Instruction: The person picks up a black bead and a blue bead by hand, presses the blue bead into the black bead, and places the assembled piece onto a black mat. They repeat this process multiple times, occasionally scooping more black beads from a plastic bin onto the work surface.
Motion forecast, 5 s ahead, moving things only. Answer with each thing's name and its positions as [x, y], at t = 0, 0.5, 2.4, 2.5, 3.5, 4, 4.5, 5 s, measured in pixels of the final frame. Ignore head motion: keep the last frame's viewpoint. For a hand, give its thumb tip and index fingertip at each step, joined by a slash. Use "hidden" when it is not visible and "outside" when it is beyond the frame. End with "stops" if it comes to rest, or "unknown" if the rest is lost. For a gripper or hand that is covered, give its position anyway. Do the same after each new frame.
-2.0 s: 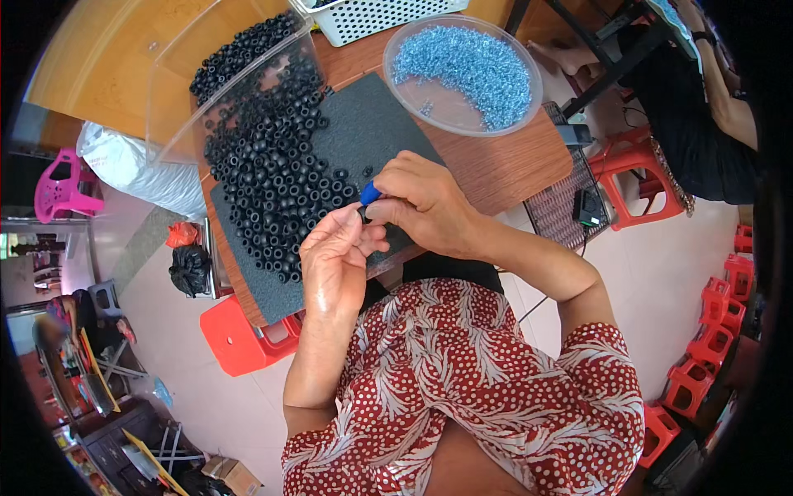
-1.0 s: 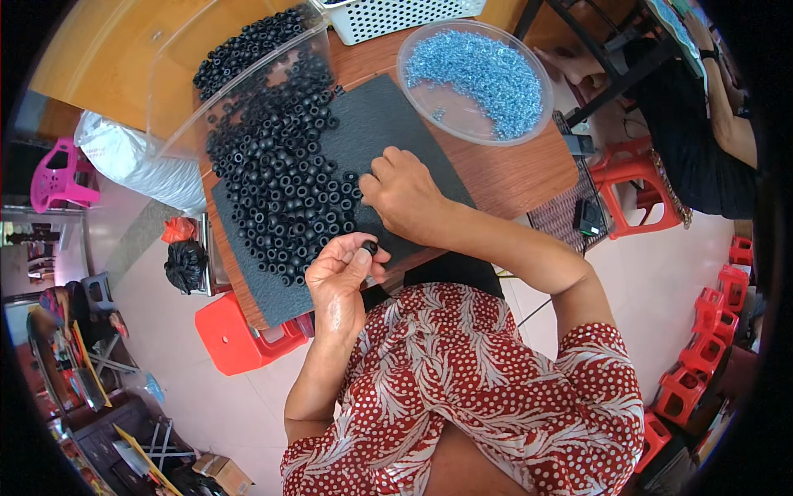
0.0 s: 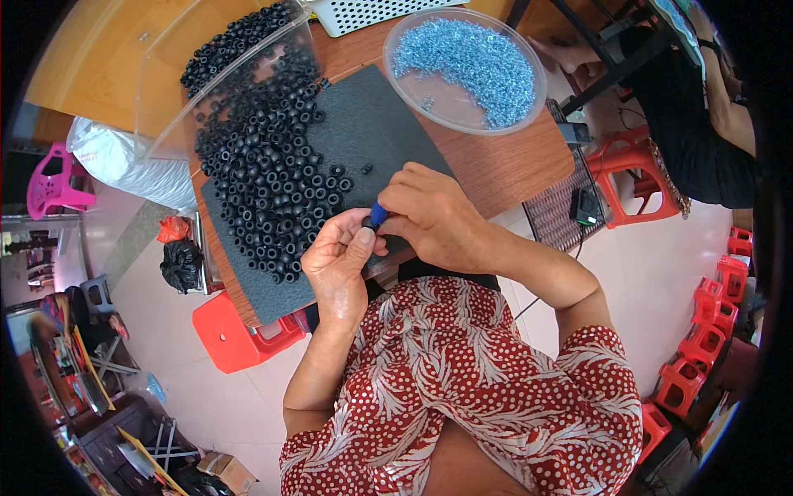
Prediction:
black ring bead: [369, 224] [380, 236] [367, 212] [369, 214] [378, 215] stops
small black plastic insert: [367, 169] [367, 169] [373, 212] [374, 214] hidden hidden hidden hidden
left hand: [369, 227]/[368, 211] [383, 240]/[382, 224] [360, 217]/[364, 201] [363, 217]/[367, 200] [371, 217]/[377, 201] [380, 219]/[382, 203] stops
right hand: [390, 226]/[398, 215] [386, 239]/[403, 231] [390, 219]/[392, 201] [390, 219]/[392, 201] [400, 217]/[404, 200] stops

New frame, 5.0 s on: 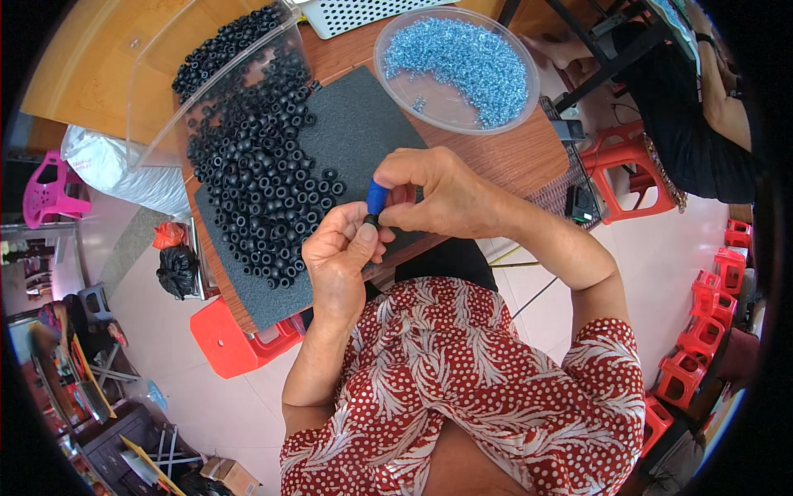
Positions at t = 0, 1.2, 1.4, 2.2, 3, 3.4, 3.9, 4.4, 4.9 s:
black ring bead: [372, 222] [379, 219] [369, 216] [378, 209] [386, 212] [394, 200] [390, 208] [391, 226] [395, 225]
left hand: [373, 224]/[375, 206] [370, 217]/[377, 214] [358, 211]/[365, 207] [361, 208]/[382, 213] [378, 209]/[400, 212] [389, 197]/[401, 196] [373, 205]/[394, 202] [385, 223]/[403, 223] [404, 235]/[421, 242]
right hand: [390, 219]/[395, 204] [393, 220]/[398, 201] [387, 227]/[394, 192] [386, 226]/[401, 206] [405, 227]/[410, 208] [406, 216]/[417, 202] [397, 226]/[422, 212] [409, 243]/[424, 230] [421, 263]/[436, 244]

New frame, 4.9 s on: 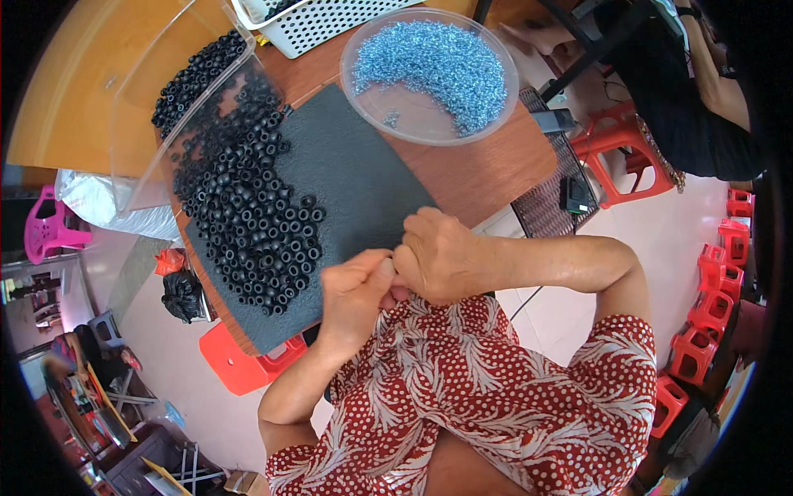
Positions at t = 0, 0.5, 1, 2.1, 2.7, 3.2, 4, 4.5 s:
pinch of small blue beads: hidden hidden hidden hidden hidden [383, 125] [358, 164] [358, 164]
left hand: [387, 256]/[406, 260] [369, 245]/[385, 237] [274, 238]/[281, 229] [334, 203]/[336, 185] [351, 205]/[351, 192] [331, 212]/[336, 199] [321, 166]/[326, 146] [314, 158]/[324, 143]
right hand: [409, 280]/[421, 261] [394, 256]/[411, 244] outside [420, 107]/[420, 102] [418, 110]/[410, 101] [387, 125]/[390, 111] [399, 191]/[388, 181] [406, 187]/[398, 179]

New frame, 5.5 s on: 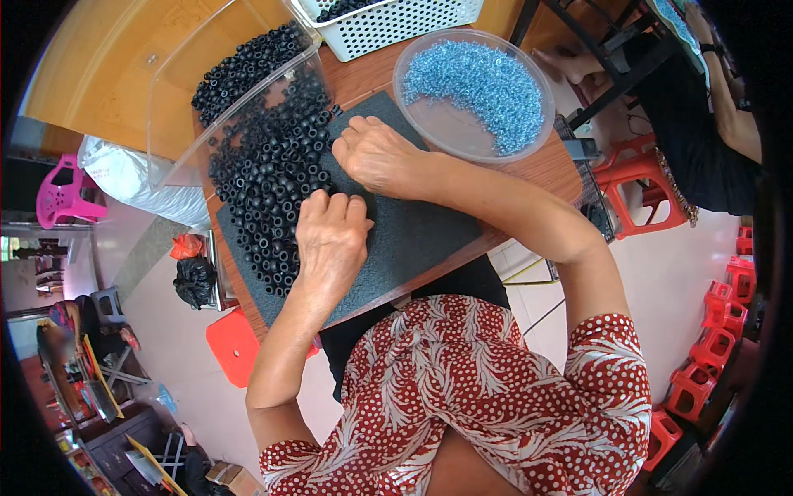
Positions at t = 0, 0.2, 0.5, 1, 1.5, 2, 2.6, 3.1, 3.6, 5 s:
black ring bead: hidden hidden [367, 213] [375, 225] [377, 234] [378, 238] [375, 244] [372, 248] [376, 249] hidden
left hand: [359, 222]/[357, 206] [360, 217]/[357, 207] [360, 215]/[367, 199] [365, 221]/[374, 206] [365, 227]/[375, 218] [374, 237]/[376, 225] [367, 237]/[374, 222] [361, 247]/[374, 234] [367, 247]/[377, 235] unknown
right hand: [361, 163]/[355, 155] [368, 160]/[370, 152] [414, 190]/[420, 177] [396, 221]/[406, 213] [398, 237]/[409, 230] [389, 237]/[411, 219] [376, 229]/[405, 221] [347, 111]/[343, 109] [345, 111]/[346, 107] [370, 197]/[371, 189]

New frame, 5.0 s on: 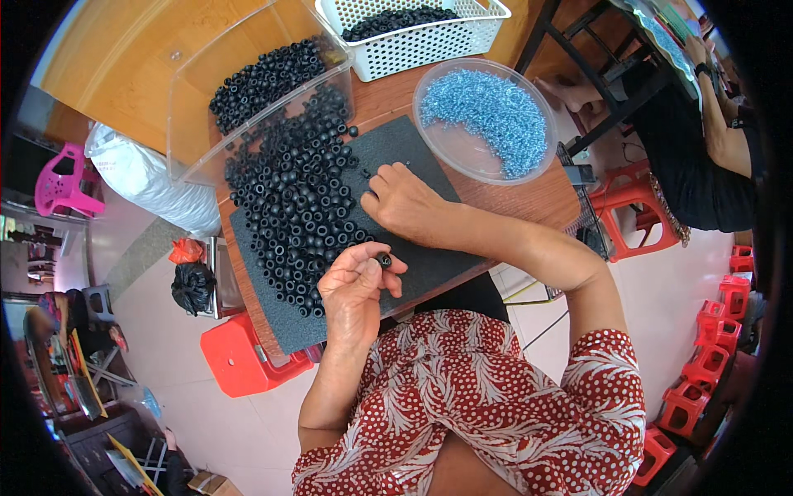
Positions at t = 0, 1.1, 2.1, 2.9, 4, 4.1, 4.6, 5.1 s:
black ring bead: hidden [384, 244] [394, 250] [404, 252] [410, 249] [412, 249] [414, 258] [410, 267]
right hand: [384, 211]/[386, 204] [400, 236]/[399, 230] [413, 252]/[415, 239] [423, 250]/[426, 241] [415, 272]/[422, 235] [413, 272]/[420, 242] [413, 265]/[433, 254] [415, 279]/[435, 264]

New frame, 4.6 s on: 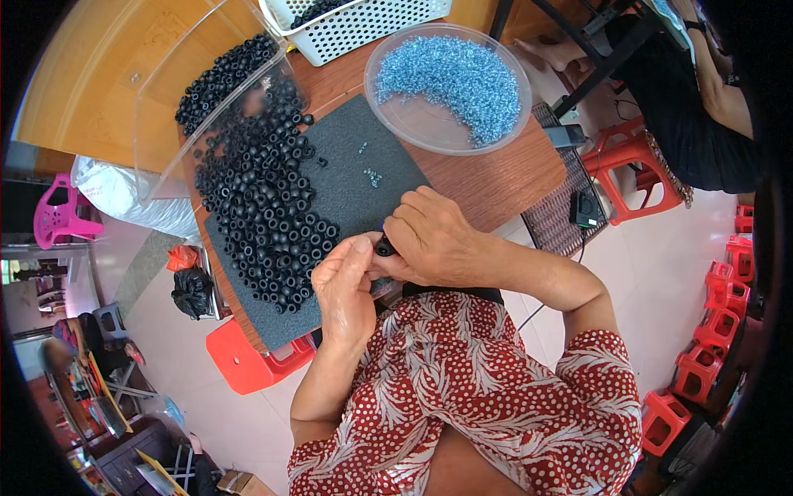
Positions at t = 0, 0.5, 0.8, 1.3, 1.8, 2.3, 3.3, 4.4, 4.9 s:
left hand: [360, 243]/[375, 235] [371, 257]/[386, 245] [369, 252]/[384, 245] [379, 253]/[392, 257] [391, 256]/[393, 254] [378, 251]/[388, 245] [384, 254]/[398, 255] [327, 126]/[327, 118] [317, 131]/[322, 121]
right hand: [385, 254]/[404, 240] [389, 268]/[409, 250] [392, 273]/[411, 249] [399, 268]/[415, 253] [413, 263]/[425, 254] [394, 267]/[409, 247] [398, 267]/[424, 257] [350, 63]/[368, 59] [377, 133]/[384, 124]

